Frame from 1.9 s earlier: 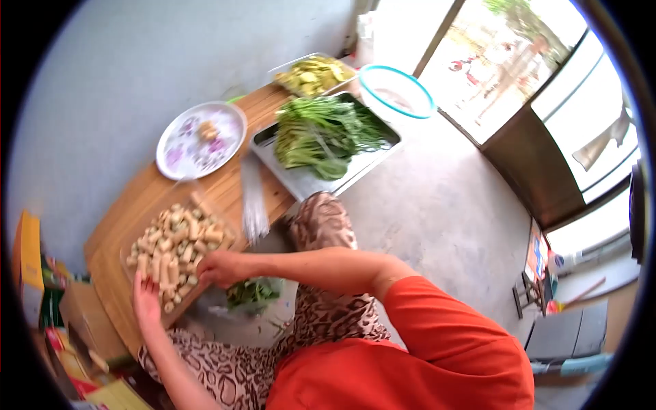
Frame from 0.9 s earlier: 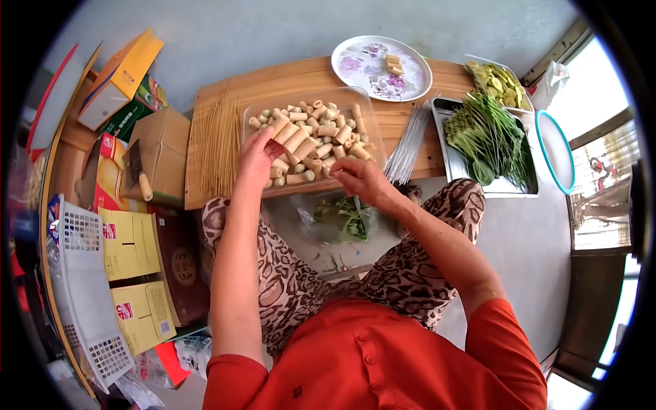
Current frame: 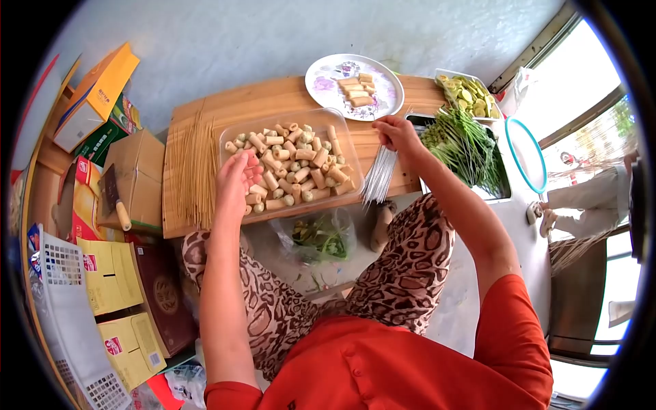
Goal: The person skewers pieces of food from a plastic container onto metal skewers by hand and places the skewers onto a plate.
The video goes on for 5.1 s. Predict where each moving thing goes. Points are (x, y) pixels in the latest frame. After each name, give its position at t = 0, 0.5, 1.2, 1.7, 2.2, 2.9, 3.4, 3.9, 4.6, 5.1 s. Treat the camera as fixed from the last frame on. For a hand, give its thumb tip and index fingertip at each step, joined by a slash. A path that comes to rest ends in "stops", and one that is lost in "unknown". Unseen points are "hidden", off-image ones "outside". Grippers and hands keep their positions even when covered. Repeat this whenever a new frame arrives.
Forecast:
metal skewer loaded with four beige rolls: (357, 92) (385, 89) stops
thin metal skewer: hidden hidden hidden hidden (383, 165) (379, 160) (350, 163) (344, 172) (310, 193) (308, 194)
beige tube-shaped food roll: hidden hidden hidden hidden hidden hidden hidden (300, 173) (265, 154) (266, 156)
left hand: (244, 155)/(252, 153) (266, 152)/(273, 153) (276, 155)/(283, 156) (278, 162)/(284, 161) (277, 165)/(282, 163) (275, 162)/(280, 162) (285, 175)/(286, 171) (300, 182)/(299, 178) (258, 153)/(264, 151) (259, 154)/(266, 151)
right hand: (377, 123)/(373, 127) (390, 105)/(388, 108) (391, 102)/(395, 104) (387, 158)/(390, 167) (387, 160)/(389, 167) (382, 154)/(383, 158) (354, 155)/(350, 160) (344, 168)/(343, 177) (326, 201)/(323, 208) (324, 202)/(320, 208)

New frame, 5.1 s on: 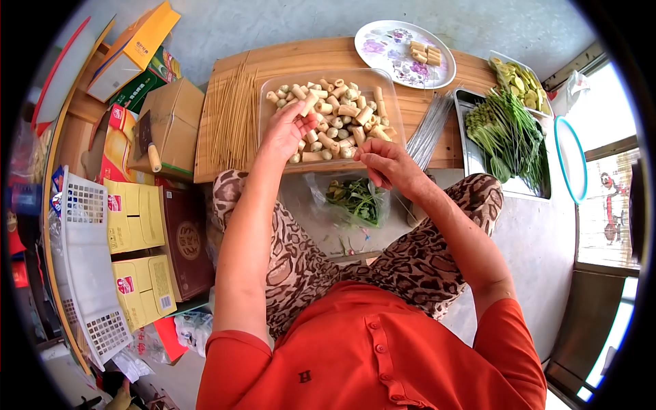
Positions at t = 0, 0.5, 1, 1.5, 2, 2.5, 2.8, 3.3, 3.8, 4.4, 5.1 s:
thin metal skewer: (348, 146) (348, 146) (349, 144) (350, 141) (362, 136) (367, 139) (361, 148) (352, 149) stops
beige tube-shaped food roll: (309, 105) (310, 105) (316, 107) (326, 110) (352, 115) (356, 117) (347, 129) (342, 136) stops
beige tube-shaped food roll: hidden hidden hidden hidden hidden (335, 140) (315, 107) (313, 106) (313, 106) (316, 106) (324, 110)
left hand: (301, 101)/(309, 100) (303, 103)/(310, 101) (309, 105)/(314, 104) (319, 110)/(325, 108) (329, 126)/(331, 121) (332, 139)/(333, 133) (313, 105)/(312, 102) (305, 103)/(309, 100) (304, 102)/(310, 102) (307, 103)/(313, 104) (315, 106)/(319, 107)
right hand: (364, 155)/(359, 161) (363, 155)/(358, 162) (363, 154)/(358, 160) (361, 151)/(356, 157) (367, 138)/(363, 144) (371, 139)/(370, 146) (367, 151)/(363, 156) (362, 157)/(358, 162) stops

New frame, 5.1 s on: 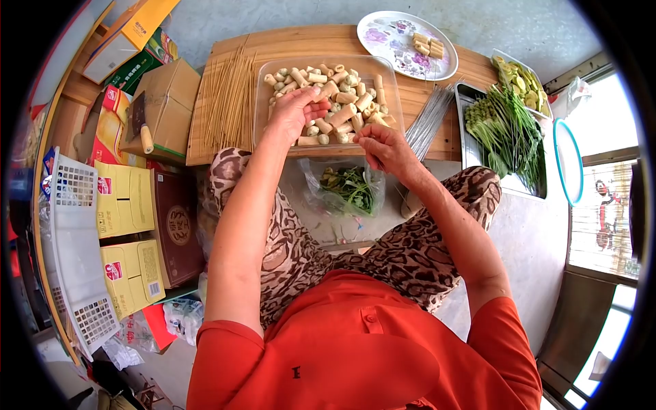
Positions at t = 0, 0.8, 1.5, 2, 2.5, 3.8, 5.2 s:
thin metal skewer: (354, 131) (371, 115) (370, 122) (355, 132) hidden (351, 127) (354, 128)
beige tube-shaped food roll: (343, 115) (365, 96) (362, 103) (343, 116) hidden (339, 110) (343, 110)
beige tube-shaped food roll: (325, 93) (361, 87) (357, 95) (336, 108) hidden (331, 102) (336, 102)
beige tube-shaped food roll: hidden hidden (331, 101) (309, 88) (310, 89) (324, 93) (327, 94)
left hand: (316, 88)/(320, 90) (340, 118)/(340, 121) (332, 99)/(328, 99) (303, 86)/(307, 87) (304, 86)/(308, 87) (319, 91)/(323, 89) (323, 91)/(327, 90)
right hand: (362, 139)/(358, 143) (378, 118)/(371, 124) (379, 126)/(375, 132) (365, 137)/(361, 142) unknown

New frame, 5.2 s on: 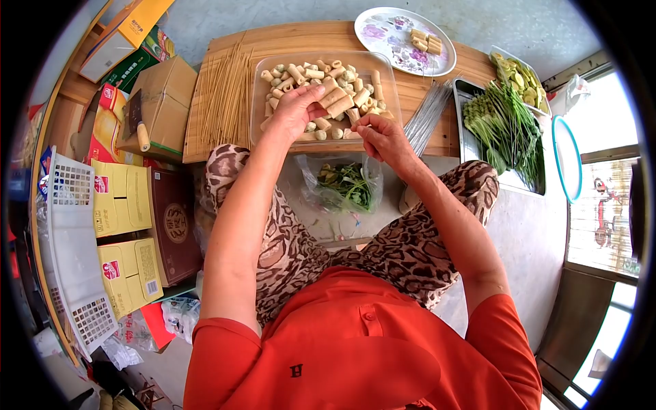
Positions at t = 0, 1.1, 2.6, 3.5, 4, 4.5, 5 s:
thin metal skewer: (352, 123) (365, 118) (344, 127) (342, 122) (342, 122) (333, 117) (335, 117)
beige tube-shaped food roll: (340, 106) (356, 100) (335, 112) (331, 107) (331, 106) (312, 97) (313, 96)
beige tube-shaped food roll: (333, 97) (351, 90) (325, 103) (323, 98) (322, 97) (302, 90) (301, 87)
beige tube-shaped food roll: (325, 89) (344, 81) (317, 95) (315, 89) (314, 88) (293, 82) (292, 80)
beige tube-shaped food roll: hidden (310, 104) (299, 80) (307, 81) (307, 80) (287, 76) (288, 75)
left hand: (320, 86)/(324, 85) (312, 120)/(316, 115) (291, 81)/(296, 80) (308, 85)/(307, 78) (309, 85)/(310, 81) (288, 82)/(288, 79) (288, 79)/(290, 76)
right hand: (359, 127)/(356, 133) (374, 121)/(369, 128) (358, 133)/(354, 139) (352, 129)/(350, 134) (351, 128)/(348, 134) (351, 127)/(347, 133) (355, 133)/(355, 136)

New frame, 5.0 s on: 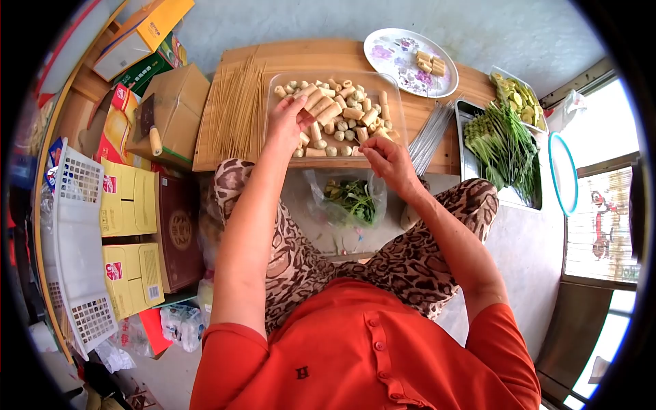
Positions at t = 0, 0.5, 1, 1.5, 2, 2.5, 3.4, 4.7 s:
thin metal skewer: (348, 135) (385, 104) (445, 79) (442, 76) (435, 81) stops
thin metal skewer: hidden hidden hidden hidden hidden (437, 136) (419, 117) (369, 134)
beige tube-shaped food roll: (329, 114) (370, 80) (440, 64) stops
beige tube-shaped food roll: (321, 106) (363, 74) (438, 59) stops
beige tube-shaped food roll: (313, 98) (358, 66) (436, 53) stops
beige tube-shaped food roll: (304, 92) (354, 59) (435, 47) (436, 50) stops
left hand: (303, 96)/(305, 93) (299, 95)/(302, 93) (313, 92)/(316, 92) (329, 93)/(335, 95) (330, 100)/(336, 102) (330, 99)/(335, 100) (363, 130)/(366, 116) (324, 91)/(329, 91)
right hand: (367, 150)/(366, 154) (399, 117)/(397, 123) (447, 86)/(445, 90) (441, 79)/(442, 83) (446, 115)/(450, 122) (440, 131)/(437, 138) (422, 110)/(421, 114) (377, 140)/(377, 146)

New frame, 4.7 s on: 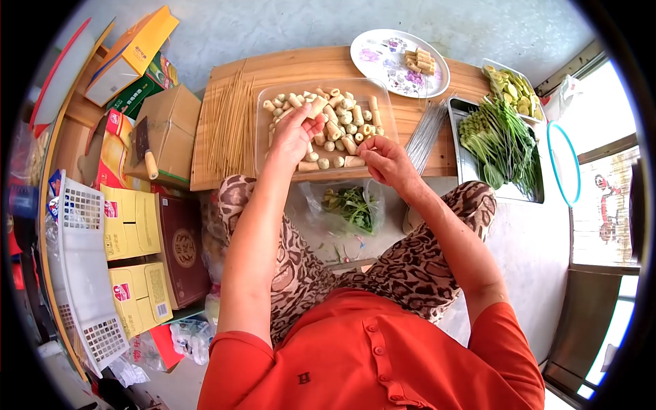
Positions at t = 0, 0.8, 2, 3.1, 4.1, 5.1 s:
thin metal skewer: (355, 146) hidden (373, 136) (361, 151) (360, 144) (368, 142)
beige tube-shaped food roll: (316, 107) (317, 109) (363, 114) (350, 136) (348, 129) (357, 122)
beige tube-shaped food roll: hidden hidden (329, 115) (324, 110) (342, 118) (351, 112)
left hand: (307, 105)/(314, 103) (309, 106)/(315, 105) (332, 116)/(334, 115) (315, 109)/(319, 109) (332, 117)/(336, 112) (319, 130)/(321, 118)

